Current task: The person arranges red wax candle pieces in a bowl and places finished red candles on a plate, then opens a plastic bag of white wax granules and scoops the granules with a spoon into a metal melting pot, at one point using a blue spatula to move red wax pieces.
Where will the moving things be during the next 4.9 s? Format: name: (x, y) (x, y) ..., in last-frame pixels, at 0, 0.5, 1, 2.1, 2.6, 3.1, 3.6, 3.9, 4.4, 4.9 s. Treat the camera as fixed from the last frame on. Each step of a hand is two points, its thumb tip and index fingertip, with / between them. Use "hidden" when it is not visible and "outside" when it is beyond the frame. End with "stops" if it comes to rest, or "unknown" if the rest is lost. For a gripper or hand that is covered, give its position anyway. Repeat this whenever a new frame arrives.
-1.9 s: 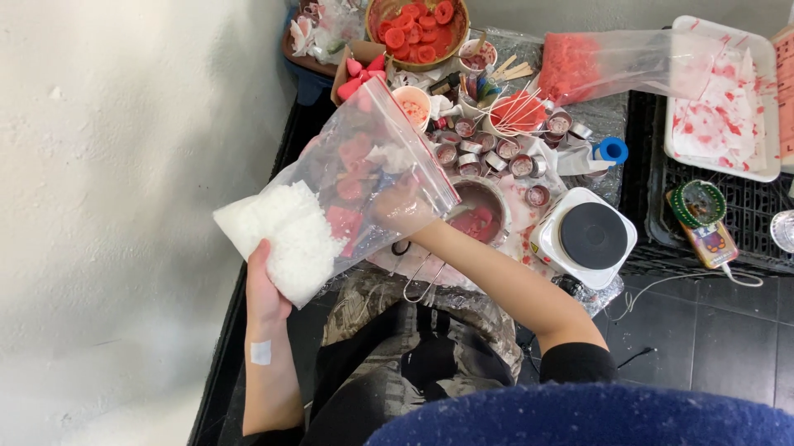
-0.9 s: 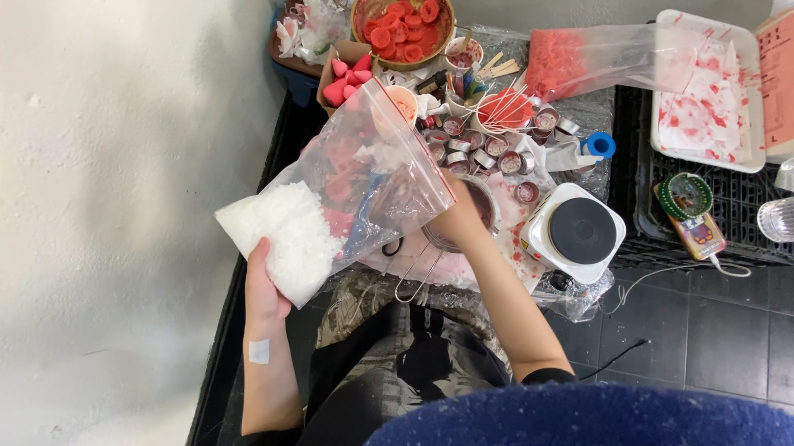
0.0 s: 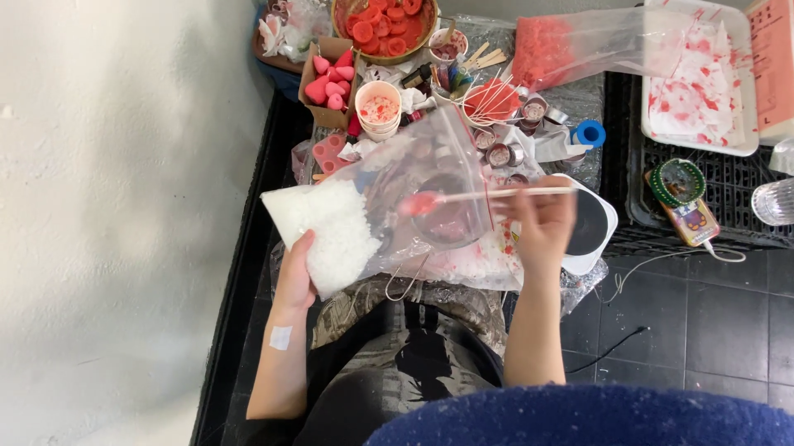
clear zip bag of white wax granules: (378, 207) (392, 213) (401, 234) (358, 206) (355, 201) (366, 198) (388, 203) (392, 199) (412, 196) (399, 191)
long spoon with red-stained bowl: (484, 196) (453, 194) (430, 224) (502, 194) (506, 209) (497, 204) (482, 216) (471, 227) (476, 229) (497, 221)
left hand: (307, 233)/(320, 217) (331, 234)/(338, 217) (335, 222)/(359, 211) (279, 220)/(309, 200) (281, 217)/(306, 199) (290, 217)/(317, 196) (315, 209)/(341, 187) (320, 201)/(353, 177) (341, 195)/(372, 173) (331, 198)/(361, 178)
right hand: (529, 189)/(545, 181) (485, 199)/(492, 196) (457, 230)/(463, 226) (542, 194)/(542, 191) (534, 217)/(537, 213) (530, 215)/(533, 214) (508, 225)/(509, 223) (495, 239)/(499, 238) (505, 234)/(504, 235) (531, 231)/(531, 232)

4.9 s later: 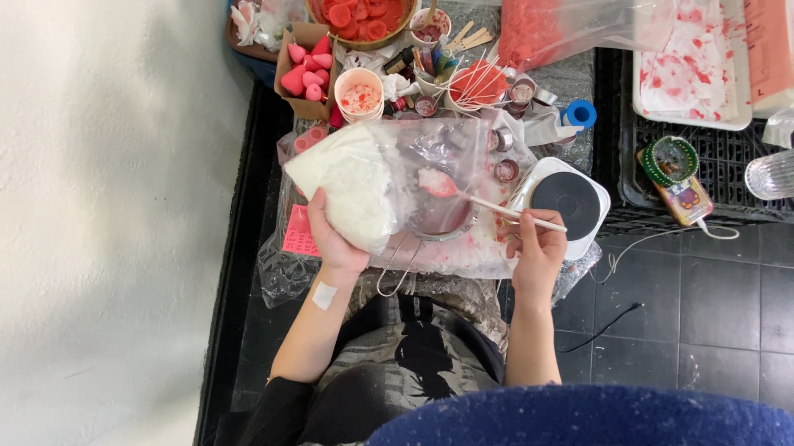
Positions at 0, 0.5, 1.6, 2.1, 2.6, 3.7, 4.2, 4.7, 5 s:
clear zip bag of white wax granules: (388, 180) (375, 175) (382, 165) (393, 151) (387, 159) (374, 160) (391, 156) (396, 156) (400, 154)
long spoon with red-stained bowl: (491, 206) (519, 216) (473, 189) (472, 196) (517, 197) (511, 199) (475, 196) (475, 202) (502, 200)
left hand: (318, 191)/(348, 167) (310, 187)/(334, 162) (311, 171)/(329, 149) (325, 157)/(353, 131) (317, 168)/(344, 146) (299, 168)/(326, 143) (318, 159)/(348, 135) stops
right hand: (527, 215)/(526, 216) (543, 231)/(547, 228) (504, 195)/(497, 194) (505, 199)/(498, 194) (549, 208)/(545, 204) (549, 220)/(546, 216) (515, 209)/(510, 211) (552, 198)/(510, 213) (585, 200)/(540, 214)

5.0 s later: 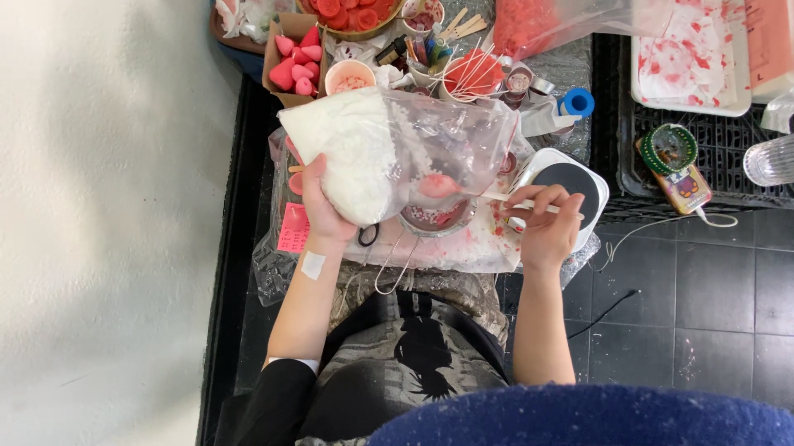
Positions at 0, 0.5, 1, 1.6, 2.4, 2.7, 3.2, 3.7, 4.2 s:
clear zip bag of white wax granules: (395, 151) (397, 157) (390, 158) (404, 155) (426, 169) (431, 168) (421, 168) (417, 161) (408, 143)
long spoon with red-stained bowl: (499, 197) (506, 197) (487, 186) (503, 174) (541, 146) (555, 140) (542, 143) (544, 160) (473, 118)
left hand: (315, 156)/(343, 131) (325, 161)/(343, 141) (314, 146)/(343, 123) (326, 148)/(358, 136) (304, 230)/(354, 165) (331, 195)/(367, 178) (328, 190)/(351, 168) (318, 188)/(342, 156) (319, 183)/(346, 164)
right hand: (583, 197)/(537, 210) (597, 199)/(554, 209) (541, 200)/(520, 202) (485, 174)/(507, 179) (535, 134)/(560, 150) (538, 121)/(565, 148) (573, 126)/(552, 132) (574, 152)/(577, 146) (534, 149)/(541, 128)

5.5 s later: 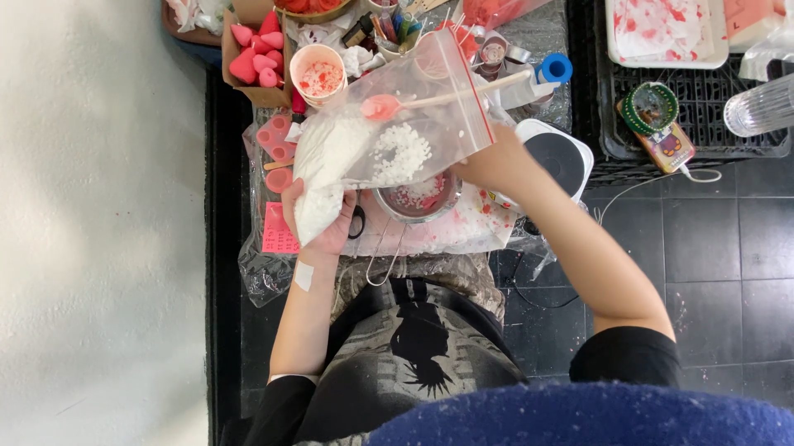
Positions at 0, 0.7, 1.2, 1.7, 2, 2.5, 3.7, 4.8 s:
clear zip bag of white wax granules: (387, 130) (386, 131) (383, 124) (385, 125) (383, 127) (390, 140) (377, 179) (332, 175)
long spoon with red-stained bowl: (447, 97) (435, 97) (426, 89) (431, 92) (430, 94) (448, 110) (413, 160) (493, 168)
left hand: (295, 181)/(323, 156) (296, 180)/(321, 152) (292, 177)/(306, 151) (290, 179)/(303, 153) (287, 182)/(303, 151) (295, 185)/(304, 152) (323, 202)/(346, 181) (256, 201)/(275, 165)
right hand: (454, 154)/(454, 141) (531, 220)/(548, 231) (532, 224)/(551, 241) (524, 226)/(551, 239) (520, 225)/(549, 239) (534, 184)/(525, 166) (466, 152)/(449, 153) (568, 176)/(552, 173)

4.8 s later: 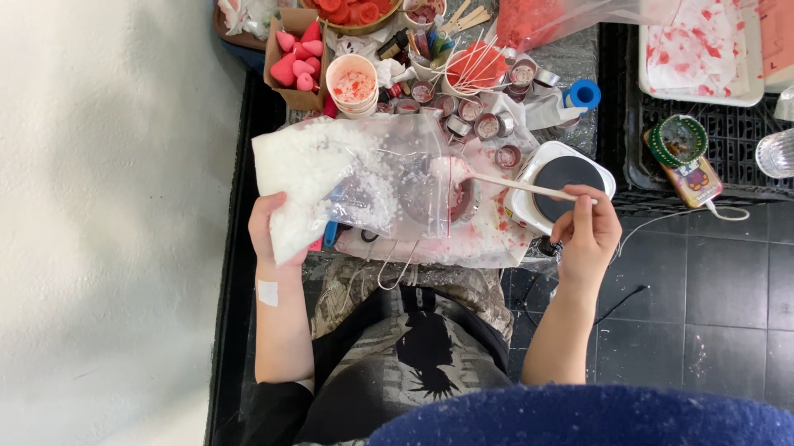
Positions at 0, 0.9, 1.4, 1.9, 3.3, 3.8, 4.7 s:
clear zip bag of white wax granules: (354, 177) (365, 182) (383, 176) (407, 185) (372, 180) (365, 175) (358, 169)
long spoon with red-stained bowl: (511, 183) (460, 171) (460, 166) (448, 175) (475, 179) (519, 192) (519, 201)
left hand: (280, 194)/(300, 163) (288, 194)/(310, 160) (326, 199)/(343, 166) (348, 203)/(363, 174) (321, 195)/(321, 158) (314, 189)/(321, 160) (294, 180)/(308, 147)
right hand: (585, 196)/(569, 193) (518, 204)/(510, 196) (510, 189)/(499, 183) (522, 195)/(506, 194) (542, 193)/(529, 191) (586, 213)/(572, 208) (574, 228)/(566, 221)

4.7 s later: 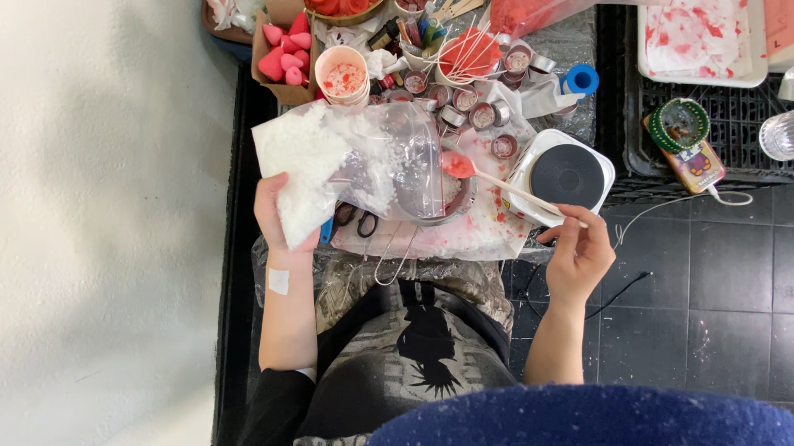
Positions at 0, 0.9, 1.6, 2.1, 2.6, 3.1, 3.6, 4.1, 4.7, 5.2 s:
clear zip bag of white wax granules: (350, 164) (352, 154) (346, 157) (339, 154) (331, 156) (331, 160) (333, 160) (374, 158) (399, 183) (411, 168)
long spoon with red-stained bowl: (514, 191) (502, 198) (504, 203) (467, 201) (446, 202) (415, 207) (369, 218) (357, 220) hidden hidden
left hand: (285, 177)/(298, 143) (271, 179)/(292, 135) (266, 182)/(288, 135) (255, 181)/(281, 137) (249, 183)/(279, 133) (249, 184)/(278, 132) (252, 184)/(281, 139) (300, 193)/(323, 158) (354, 199)/(342, 173) (346, 198)/(345, 176)
right hand: (569, 217)/(562, 210) (556, 223)/(550, 217) (565, 220)/(553, 215) (521, 222)/(514, 217) (486, 229)/(484, 220) (443, 224)/(440, 214) (373, 247)/(381, 219) (475, 178)/(470, 174) (478, 188)/(482, 186) (490, 189)/(493, 131)

